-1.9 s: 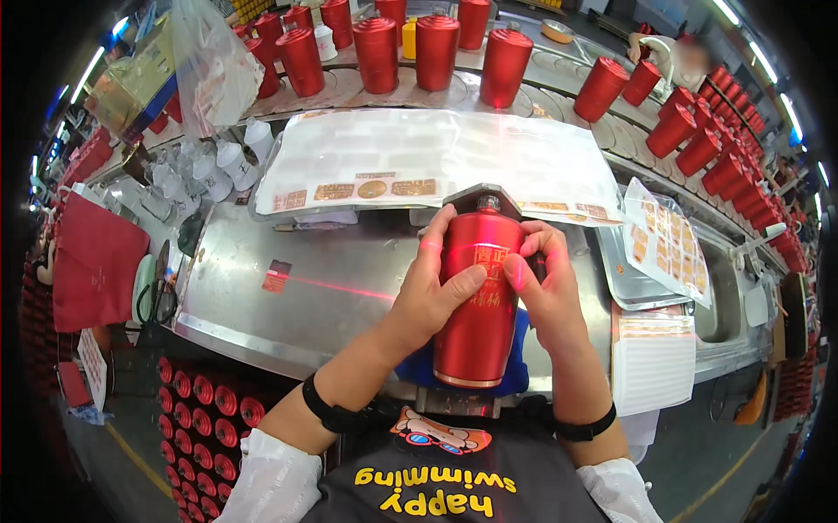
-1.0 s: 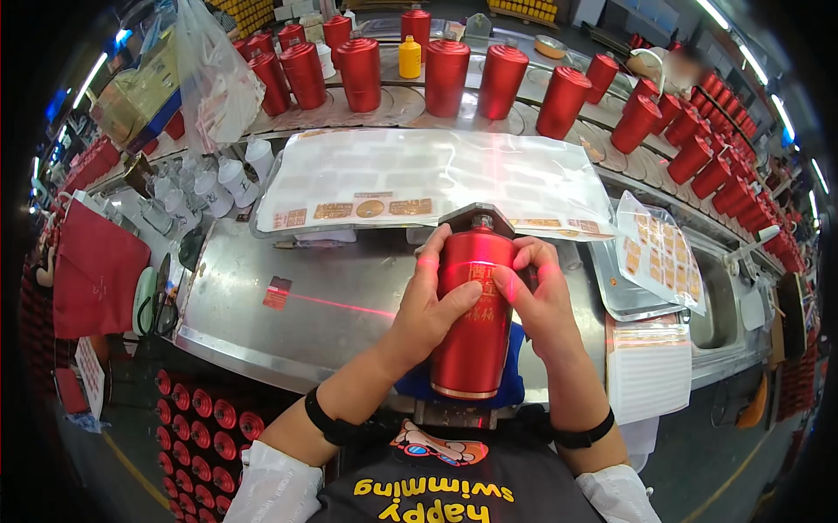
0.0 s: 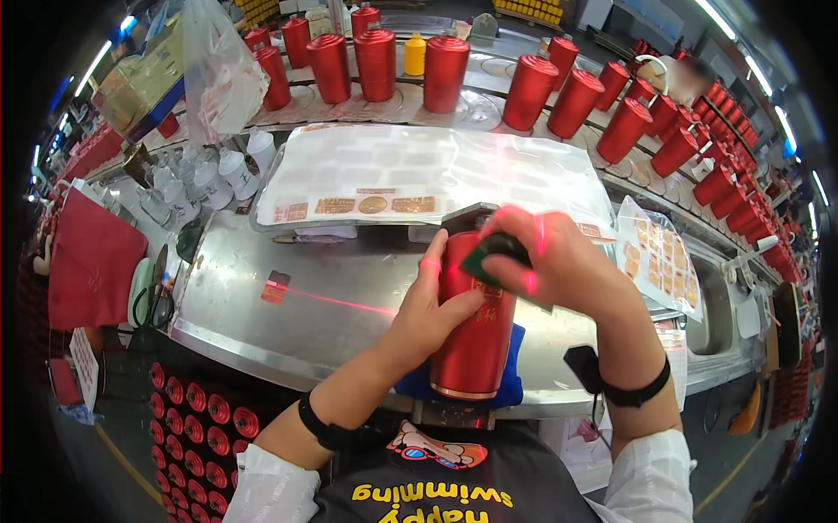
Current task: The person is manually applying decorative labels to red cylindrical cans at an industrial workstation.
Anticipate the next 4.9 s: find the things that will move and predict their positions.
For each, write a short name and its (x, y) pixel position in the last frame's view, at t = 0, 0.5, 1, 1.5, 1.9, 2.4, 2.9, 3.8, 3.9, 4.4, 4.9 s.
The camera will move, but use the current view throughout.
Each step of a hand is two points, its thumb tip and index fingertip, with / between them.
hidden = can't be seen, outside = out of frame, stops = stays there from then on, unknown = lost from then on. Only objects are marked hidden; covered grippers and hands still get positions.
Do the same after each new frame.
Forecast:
dark green scraper: (494, 259) (505, 274) (562, 283) (499, 307) (494, 340) (537, 327) (508, 368) (505, 366) (503, 369) (522, 365) (550, 325)
left hand: (480, 292)/(445, 237) (455, 384)/(424, 290) (480, 356)/(498, 277) (468, 413)/(489, 376) (459, 386)/(441, 311) (467, 391)/(435, 278) (473, 400)/(444, 297) (475, 391)/(443, 293) (473, 396)/(442, 295) (466, 405)/(450, 301) (485, 270)/(512, 256)
right hand: (501, 268)/(493, 246) (498, 282)/(498, 272) (554, 278)/(562, 269) (498, 316)/(498, 300) (493, 352)/(494, 338) (542, 307)/(543, 303) (512, 345)/(513, 349) (512, 343)/(514, 346) (510, 344)/(514, 345) (522, 342)/(524, 337) (555, 304)/(556, 292)

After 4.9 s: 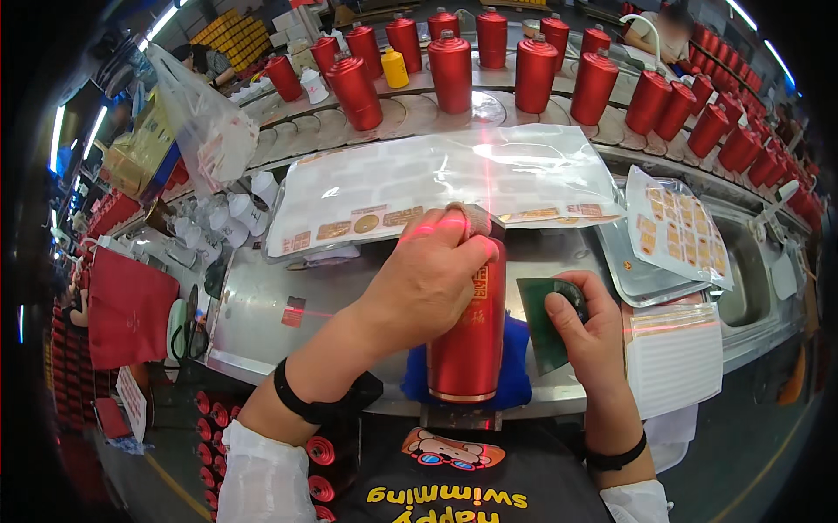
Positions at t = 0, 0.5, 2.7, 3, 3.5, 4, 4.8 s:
dark green scraper: (547, 319) (540, 298) (533, 367) (555, 365) (551, 240) hidden hidden
gold lettered decal: (477, 294) (474, 292) (474, 274) (479, 287) (497, 273) (522, 168) (479, 312)
left hand: (466, 271)/(491, 253) (463, 267)/(475, 256) (459, 269)/(453, 262) (467, 282)/(458, 279) (477, 271)/(477, 258) (421, 282)/(424, 259) (475, 292)/(436, 241)
right hand: (549, 296)/(552, 283) (535, 278)/(540, 264) (528, 387)/(538, 339) (548, 366)/(548, 327) (524, 256)/(524, 239) (524, 157)/(523, 157) (498, 287)/(506, 280)

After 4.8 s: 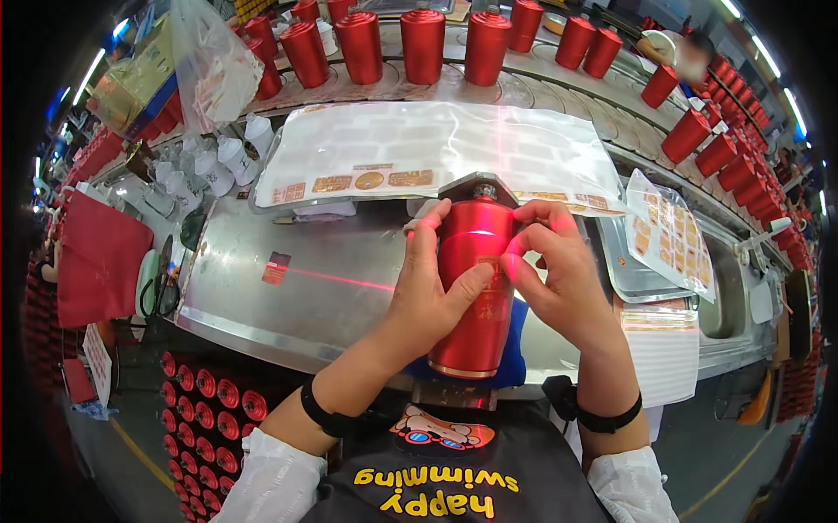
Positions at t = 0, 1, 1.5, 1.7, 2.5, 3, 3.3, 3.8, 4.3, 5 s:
red cylindrical bottle: (473, 288) (487, 289) (489, 290) (487, 291) (488, 287) (485, 287) (485, 288) (484, 287) (484, 285) (490, 291)
dark green scraper: hidden hidden hidden hidden (566, 301) (522, 356) (521, 356) (519, 351) (536, 345) (528, 300)
gold lettered decal: (488, 286) (497, 282) (502, 270) (499, 270) stops
left hand: (487, 266)/(446, 208) (497, 280)/(453, 215) (495, 267)/(453, 214) unknown
right hand: (511, 263)/(520, 257) (513, 284)/(537, 232) (508, 274)/(536, 226) (508, 273)/(536, 225) (570, 279)/(574, 245) (529, 327)/(525, 314) (528, 327)/(524, 315) (529, 321)/(524, 309) (542, 332)/(547, 312) (571, 345)/(559, 275)

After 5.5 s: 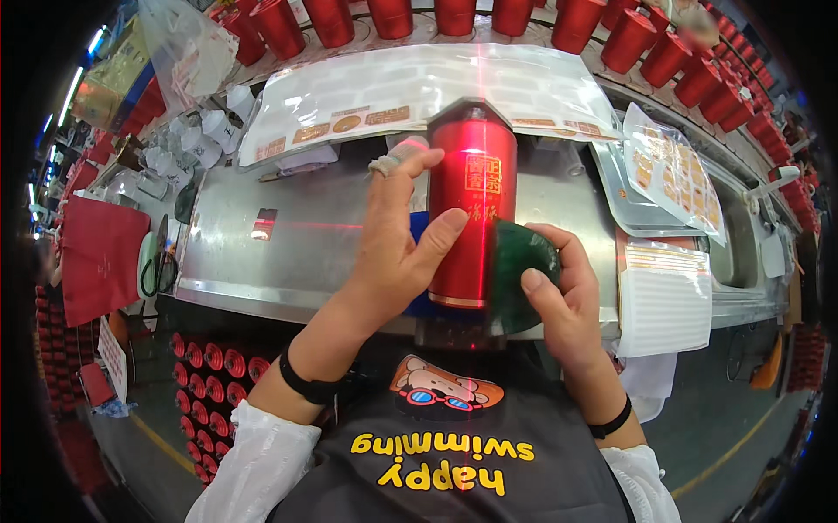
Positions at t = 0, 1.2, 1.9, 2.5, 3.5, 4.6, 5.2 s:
red cylindrical bottle: (469, 212) (468, 217) (470, 215) (469, 213) (488, 224) (501, 233) (486, 223)
dark green scraper: (521, 276) (512, 286) (512, 284) (509, 282) (513, 293) (538, 302) (529, 289)
gold lettered decal: (482, 186) (481, 199) (480, 195) (478, 189) (486, 199) (512, 208) (499, 192)
left hand: (462, 216)/(436, 162) (471, 230)/(434, 168) (488, 186)/(451, 121) (488, 187)/(453, 117) (496, 199)/(465, 129) (525, 218)/(486, 124) (508, 206)/(473, 115)
right hand: (524, 271)/(527, 232) (516, 280)/(518, 245) (517, 280)/(517, 243) (515, 277)/(515, 241) (519, 292)/(520, 254) (545, 288)/(543, 260) (535, 274)/(533, 249)

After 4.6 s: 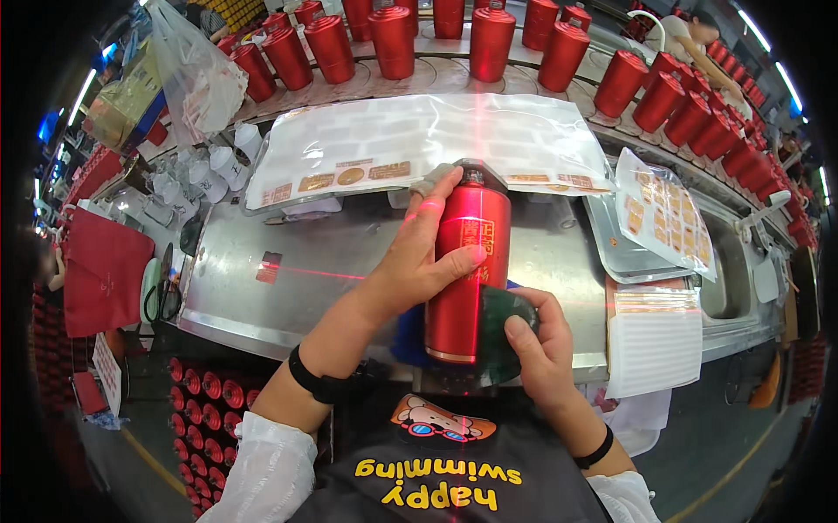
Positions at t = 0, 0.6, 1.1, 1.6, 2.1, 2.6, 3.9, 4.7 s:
red cylindrical bottle: (466, 271) (454, 262) (444, 261) (445, 260) (446, 260) (444, 256) (429, 246) (423, 243)
dark green scraper: (504, 333) (494, 321) (486, 320) (486, 320) hidden hidden (518, 210) (458, 146)
gold lettered decal: (477, 248) (466, 234) (455, 235) (455, 238) (454, 239) (453, 235) (436, 218) (432, 225)
left hand: (486, 256)/(455, 174) (472, 246)/(444, 166) (461, 244)/(433, 167) (437, 225)/(425, 170) (433, 228)/(420, 184) (438, 217)/(420, 179) (457, 314)/(472, 256) (413, 313)/(396, 236)
right hand: (508, 319)/(509, 295) (498, 307)/(499, 285) (490, 305)/(491, 284) (493, 305)/(496, 282) (498, 275)/(465, 227) (499, 265)/(463, 223) (503, 210)/(513, 200) (449, 154)/(462, 146)

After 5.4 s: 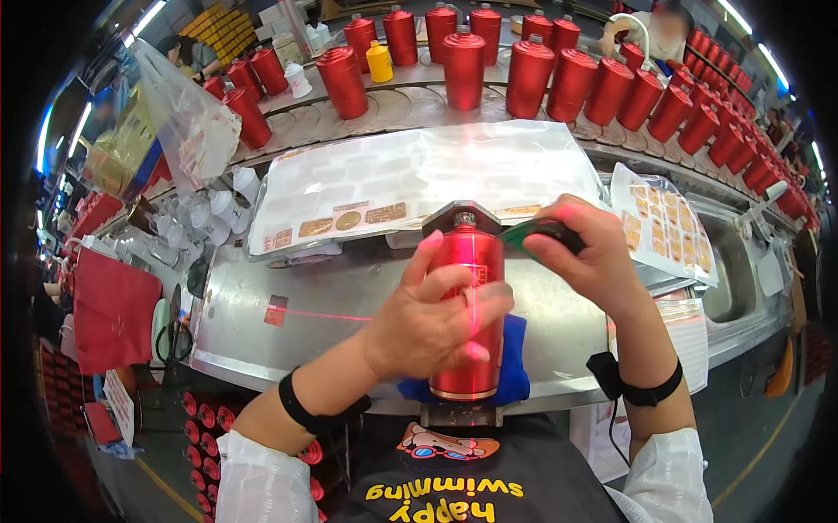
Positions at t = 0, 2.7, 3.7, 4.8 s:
red cylindrical bottle: (466, 314) outside outside hidden
dark green scraper: (540, 237) hidden hidden (586, 6)
left hand: (496, 360)/(500, 305) outside outside (253, 503)/(221, 476)
right hand: (527, 247)/(535, 231) (312, 293)/(310, 288) (176, 331)/(179, 322) outside

